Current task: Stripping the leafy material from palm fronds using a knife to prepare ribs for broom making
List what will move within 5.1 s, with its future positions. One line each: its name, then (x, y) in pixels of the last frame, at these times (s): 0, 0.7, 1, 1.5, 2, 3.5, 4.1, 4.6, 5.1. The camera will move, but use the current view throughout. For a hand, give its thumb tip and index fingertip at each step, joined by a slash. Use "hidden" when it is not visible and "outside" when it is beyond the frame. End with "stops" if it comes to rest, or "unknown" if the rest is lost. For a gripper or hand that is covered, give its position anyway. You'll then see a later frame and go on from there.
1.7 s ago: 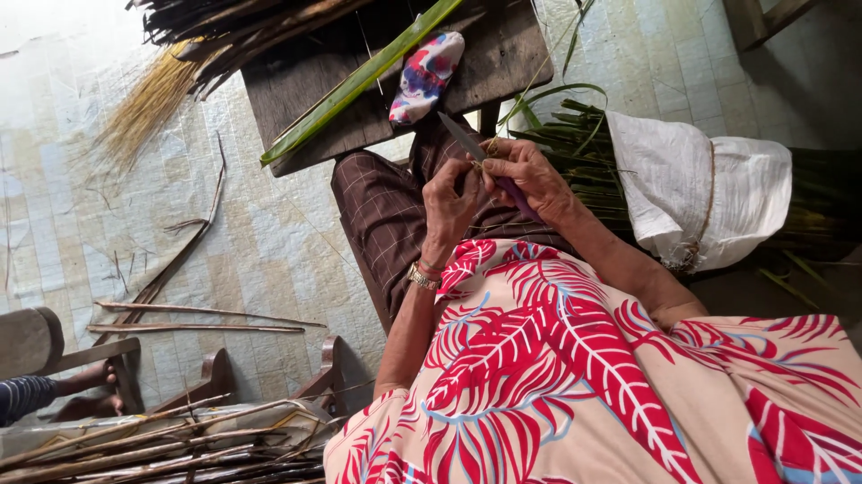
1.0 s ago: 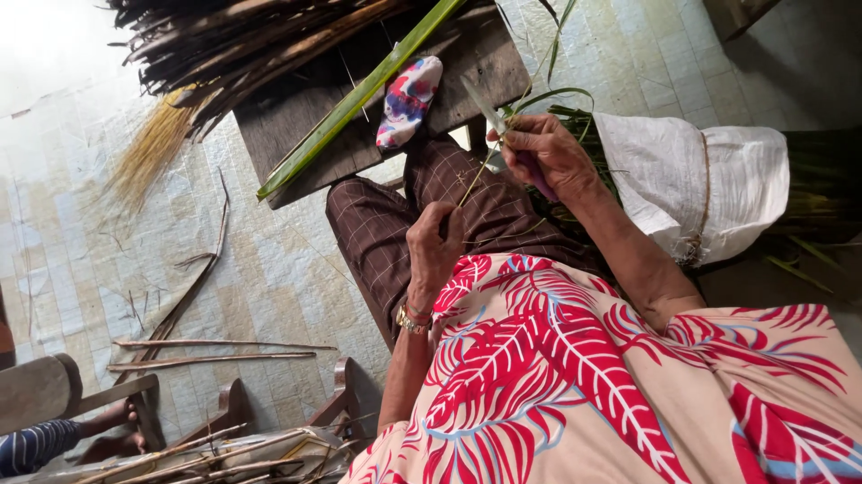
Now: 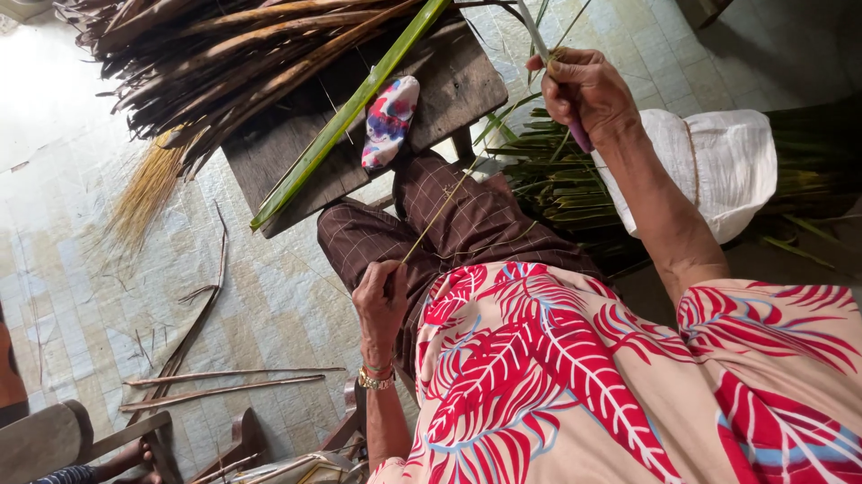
purple-handled knife: (554, 70) (525, 117) (500, 159) (520, 135) (573, 68) (570, 89) (489, 188) (516, 158) (530, 138)
thin palm rib: (492, 134) (497, 146) (485, 163) (491, 172) (477, 196) (472, 213) (476, 188) (481, 202) (476, 216)
left hand: (404, 270)/(402, 268) (458, 227)/(457, 220) (474, 192)/(478, 191) (469, 220)/(476, 225) (457, 240)/(460, 238) (461, 235)/(460, 230) (474, 189)/(482, 191) (475, 212)/(481, 217) (468, 235)/(473, 237)
right hand: (547, 65)/(534, 65) (517, 114)/(510, 109) (499, 155)/(490, 145) (520, 131)/(509, 120) (560, 51)/(552, 55) (568, 66)/(554, 65) (490, 189)/(479, 179) (517, 154)/(504, 143) (524, 129)/(509, 127)

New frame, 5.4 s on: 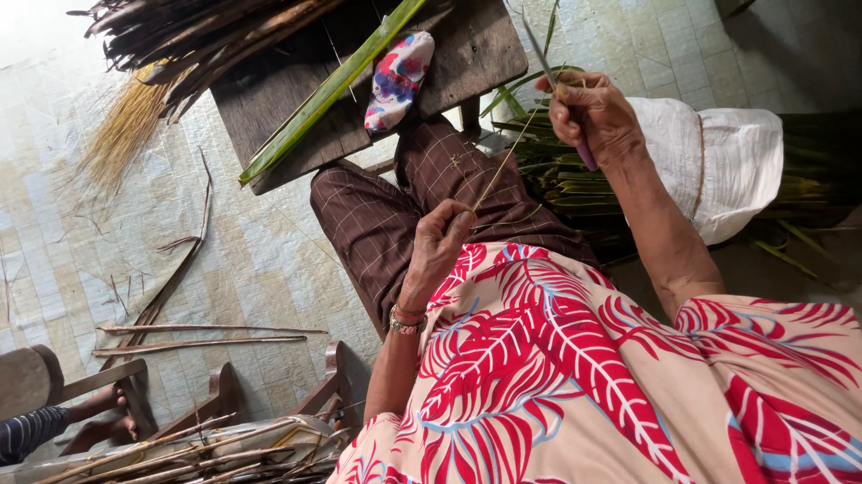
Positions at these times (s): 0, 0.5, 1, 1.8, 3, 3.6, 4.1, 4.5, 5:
purple-handled knife: (559, 94) (593, 83) (582, 101) (543, 129) (551, 111) (628, 59) (538, 141) (574, 115) (526, 129)
thin palm rib: (480, 199) (465, 199) (463, 194) (484, 190) (470, 200) (447, 207) (466, 208) (462, 224) (312, 135)
left hand: (471, 217)/(476, 220) (454, 212)/(462, 220) (456, 199)/(463, 208) (478, 202)/(481, 203) (467, 210)/(464, 208) (439, 222)/(437, 221) (462, 217)/(463, 219) (453, 234)/(458, 236) (338, 155)/(339, 152)
right hand: (558, 87)/(542, 85) (586, 74)/(577, 69) (574, 100)/(566, 90) (540, 126)/(528, 115) (550, 110)/(532, 101) (623, 41)/(609, 35) (537, 138)/(529, 121) (576, 100)/(561, 83) (527, 125)/(519, 121)

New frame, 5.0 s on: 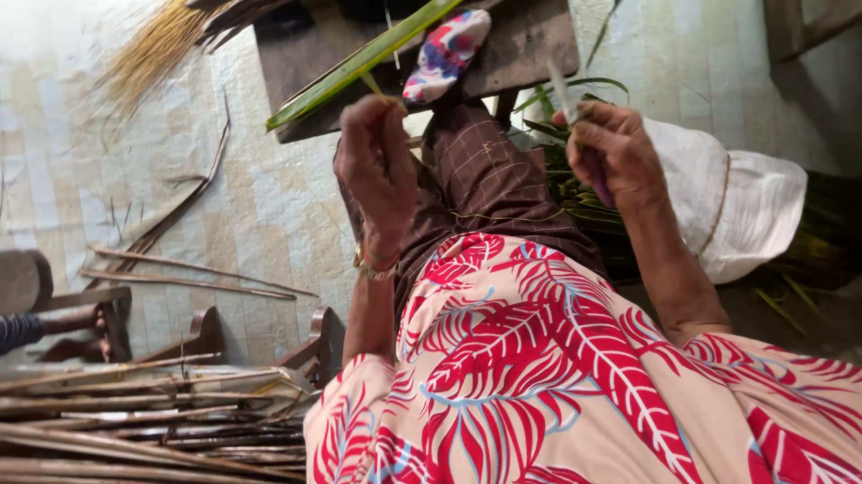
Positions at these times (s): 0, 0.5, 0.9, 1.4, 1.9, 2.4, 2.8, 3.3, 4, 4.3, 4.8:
purple-handled knife: (576, 129) (518, 118) (530, 134) (543, 141) (580, 121) (599, 102) (544, 149) (584, 112) (556, 136) (544, 146) (579, 123)
thin palm rib: (373, 86) (449, 130) (491, 147) (505, 159) (506, 171) (503, 152) (523, 148) (512, 180) (514, 148) (519, 154) (513, 179)
left hand: (395, 114)/(397, 110) (356, 175)/(354, 170) (492, 184)/(487, 164) (503, 166)/(505, 168) (504, 176)/(501, 177) (504, 157)/(500, 156) (522, 158)/(523, 156) (512, 183)/(513, 186) (510, 154)/(515, 157) (514, 158)/(520, 163) (508, 180)/(515, 187)
right hand: (578, 125)/(571, 119) (518, 112)/(501, 98) (530, 130)/(520, 115) (543, 137)/(540, 133) (575, 101)/(559, 97) (590, 99)/(594, 86) (545, 143)/(538, 138) (586, 105)/(569, 100) (551, 136)/(543, 119) (543, 144)/(534, 131) (580, 109)/(565, 98)

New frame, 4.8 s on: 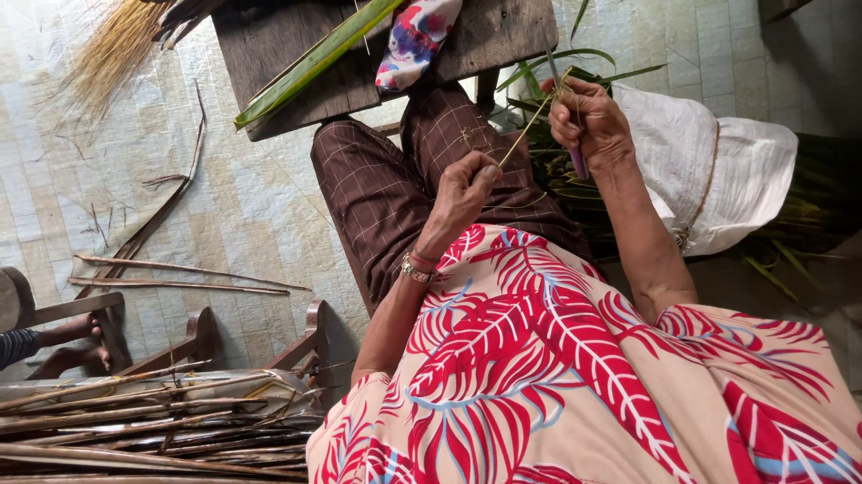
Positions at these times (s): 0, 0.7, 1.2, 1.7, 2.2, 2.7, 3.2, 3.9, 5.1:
purple-handled knife: (564, 105) (525, 142) (554, 113) (521, 145) (548, 124) (578, 93) (525, 142) (602, 86) (607, 79)
thin palm rib: (498, 167) (500, 149) (487, 176) (498, 148) (492, 170) (488, 157) (499, 148) (487, 164) (492, 169)
left hand: (494, 169)/(501, 176) (496, 153)/(501, 156) (483, 181)/(486, 184) (490, 153)/(495, 157) (486, 173)/(494, 180) (483, 163)/(487, 173) (491, 155)/(500, 160) (481, 168)/(488, 178) (486, 174)/(491, 184)
right hand: (565, 90)/(549, 78) (522, 140)/(514, 127) (559, 97)/(542, 86) (519, 138)/(511, 123) (546, 111)/(532, 103) (572, 77)/(562, 74) (523, 136)/(514, 126) (595, 65)/(582, 65) (604, 53)/(589, 51)

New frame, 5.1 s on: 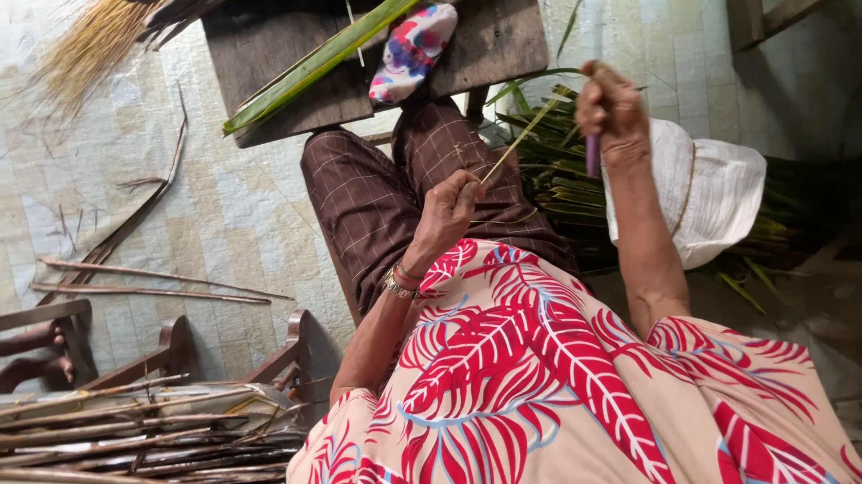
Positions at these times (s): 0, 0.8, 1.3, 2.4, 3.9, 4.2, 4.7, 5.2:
purple-handled knife: (594, 101) (510, 141) (629, 94) (600, 160) (590, 167) (593, 171) (579, 164) (570, 156)
thin palm rib: (482, 183) (463, 178) (372, 192) hidden hidden hidden hidden hidden
long green palm leaflet: (345, 44) (345, 44) (345, 44) (345, 44) (345, 44) (315, 33) (337, 45) (344, 26)
left hand: (476, 187)/(481, 197) (455, 184)/(465, 192) (365, 202)/(365, 207) (272, 254)/(251, 245) (299, 103)/(290, 81) (290, 90)/(289, 89) (303, 102)/(299, 99) (343, 102)/(326, 85)
right hand: (591, 76)/(578, 73) (506, 132)/(490, 124) (619, 61)/(615, 57) (593, 145)/(588, 141) (582, 153)/(577, 150) (585, 156)/(580, 152) (571, 150)/(565, 145) (562, 144)/(556, 138)

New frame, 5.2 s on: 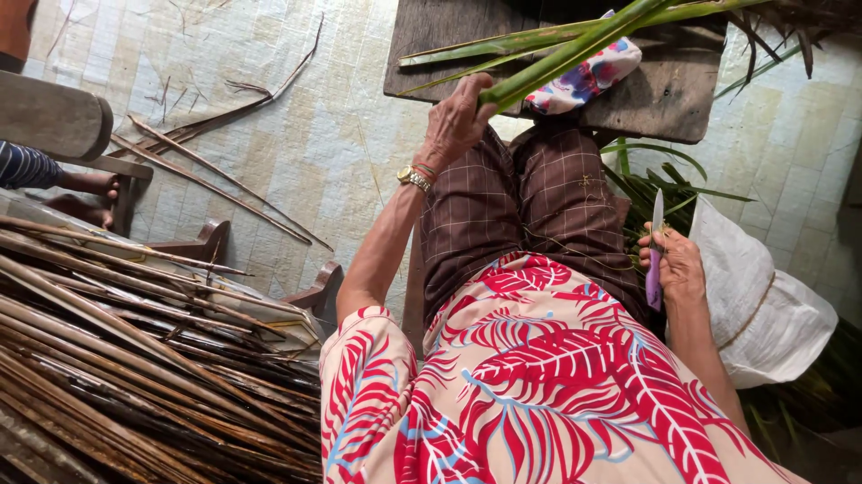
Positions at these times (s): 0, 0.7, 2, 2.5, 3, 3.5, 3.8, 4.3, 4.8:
purple-handled knife: (656, 246) (643, 207) (642, 203) (642, 202) (690, 197) (658, 207) (676, 201) (709, 196) (677, 195)
long green palm leaflet: (593, 43) (711, 81) (798, 148) (807, 160) (797, 165) (760, 171) (742, 173) (724, 176) (707, 187)
left hand: (489, 103)/(486, 83) (575, 137)/(575, 125) (625, 178)/(620, 176) (615, 180)/(608, 179) (586, 184)/(578, 183) (614, 182)/(615, 177) (590, 187)/(590, 182) (578, 197)/(571, 190) (566, 201)/(561, 196)
right hand: (655, 231)/(649, 224) (643, 202)/(634, 190) (642, 202)/(635, 198) (646, 201)/(642, 196) (689, 190)/(685, 188) (657, 200)/(653, 196) (678, 193)/(672, 189) (709, 187)/(703, 184) (682, 192)/(676, 185)

